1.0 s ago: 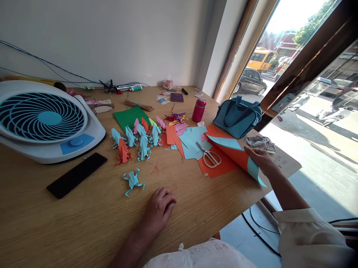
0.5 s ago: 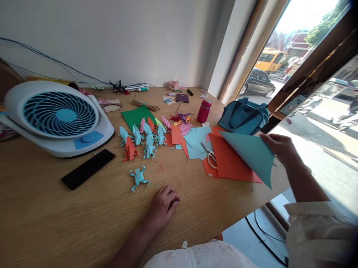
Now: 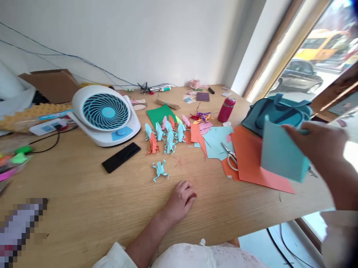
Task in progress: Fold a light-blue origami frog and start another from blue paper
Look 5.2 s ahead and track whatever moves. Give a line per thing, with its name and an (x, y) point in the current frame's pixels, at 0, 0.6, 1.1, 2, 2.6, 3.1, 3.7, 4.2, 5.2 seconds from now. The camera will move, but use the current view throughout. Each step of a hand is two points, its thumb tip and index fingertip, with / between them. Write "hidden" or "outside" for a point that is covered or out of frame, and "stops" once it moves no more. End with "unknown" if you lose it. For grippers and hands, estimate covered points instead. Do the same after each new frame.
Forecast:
light-blue paper sheet: (282, 151) (248, 152) (262, 152) (219, 193) (215, 190) (219, 195) (224, 200) (228, 201) (206, 204)
light-blue paper sheet: hidden (242, 173) (264, 166) stops
light-blue origami frog: (160, 170) (160, 170) (160, 170) (160, 170) (160, 170) (160, 170) (156, 167) (141, 168) (139, 171)
left hand: (194, 198)/(197, 199) (193, 198)/(197, 199) (196, 197)/(199, 198) (200, 187)/(200, 178) (201, 187)/(202, 175) (181, 183)/(182, 175) (158, 172)/(151, 164) (143, 170)/(130, 159) (163, 202)/(175, 183)
right hand: (276, 132)/(294, 138) (232, 156)/(236, 164) (262, 135)/(271, 144) (243, 181)/(244, 168) (241, 182)/(237, 176) (236, 178)/(233, 175) (238, 185)/(234, 177) (234, 178)/(227, 171) (220, 186)/(217, 181)

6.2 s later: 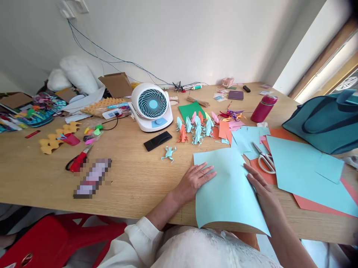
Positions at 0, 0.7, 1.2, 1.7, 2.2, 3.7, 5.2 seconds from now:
light-blue paper sheet: (228, 190) (213, 191) (215, 177) (213, 177) (212, 180) (219, 152) (245, 152)
left hand: (207, 185)/(218, 175) (195, 194)/(203, 192) (190, 183)/(185, 182) (191, 178)/(188, 167) (207, 170)/(202, 162) (208, 116)/(203, 117) (225, 161)/(225, 165)
right hand: (249, 175)/(244, 165) (239, 198)/(234, 197) (233, 179)/(242, 190) (229, 183)/(234, 179) (229, 183)/(232, 177) (244, 182)/(247, 165) unknown

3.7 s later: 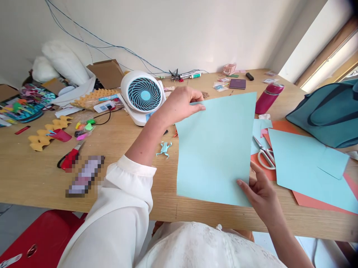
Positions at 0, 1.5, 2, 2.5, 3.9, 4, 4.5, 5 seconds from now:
light-blue paper sheet: (215, 149) (244, 155) (214, 191) (220, 207) (216, 210) (214, 208) (212, 180) (211, 173)
left hand: (204, 109)/(198, 110) (219, 165)/(219, 169) (210, 220)/(212, 230) (203, 188)/(201, 190) (200, 196)/(198, 193) (200, 193)/(197, 193) (201, 170)/(200, 172) (204, 159)/(200, 164)

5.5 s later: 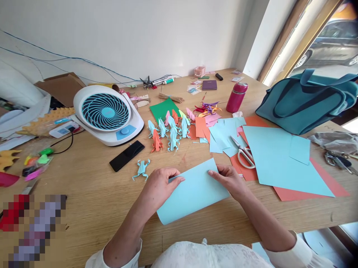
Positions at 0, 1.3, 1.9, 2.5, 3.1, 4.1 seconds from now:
light-blue paper sheet: (193, 191) (192, 187) (191, 192) (192, 191) (192, 191) (188, 203)
left hand: (184, 178)/(178, 187) (186, 176)/(181, 182) (184, 179)/(179, 185) (185, 179)/(180, 184) (184, 178)/(179, 183) (175, 177)/(174, 167)
right hand: (209, 172)/(207, 177) (212, 168)/(219, 179) (210, 171)/(217, 181) (212, 169)/(221, 181) (212, 170)/(219, 182) (199, 179)/(199, 184)

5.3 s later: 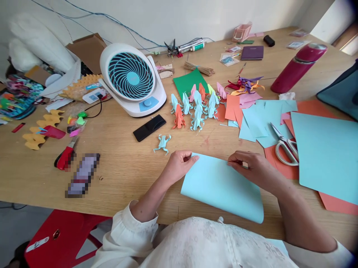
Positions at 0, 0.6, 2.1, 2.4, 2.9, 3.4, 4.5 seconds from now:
left hand: (199, 158)/(188, 166) (193, 164)/(191, 166) (211, 174)/(211, 178) (213, 175)/(214, 175) (214, 179)/(215, 176) (218, 186)/(217, 175) (219, 201)/(220, 179)
right hand: (231, 163)/(231, 168) (222, 162)/(225, 166) (225, 175)/(220, 171) (223, 178)/(220, 173) (221, 196)/(222, 191) (225, 208)/(226, 203) (234, 220)/(231, 218)

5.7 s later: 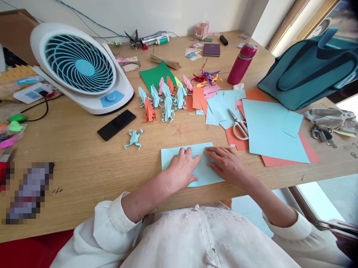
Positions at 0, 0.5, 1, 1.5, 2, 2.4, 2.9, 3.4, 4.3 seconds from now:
left hand: (195, 180)/(197, 162) (199, 182)/(198, 163) (199, 183)/(198, 162) (198, 183)/(197, 162) (199, 184)/(198, 164) (187, 181)/(188, 167) (181, 182)/(188, 177) (198, 204)/(202, 181) (193, 219)/(195, 187)
right hand: (209, 164)/(204, 155) (213, 179)/(204, 158) (213, 167)/(204, 152) (221, 187)/(207, 158) (195, 151)/(188, 154) (193, 156)/(180, 153) (188, 160)/(181, 153) stops

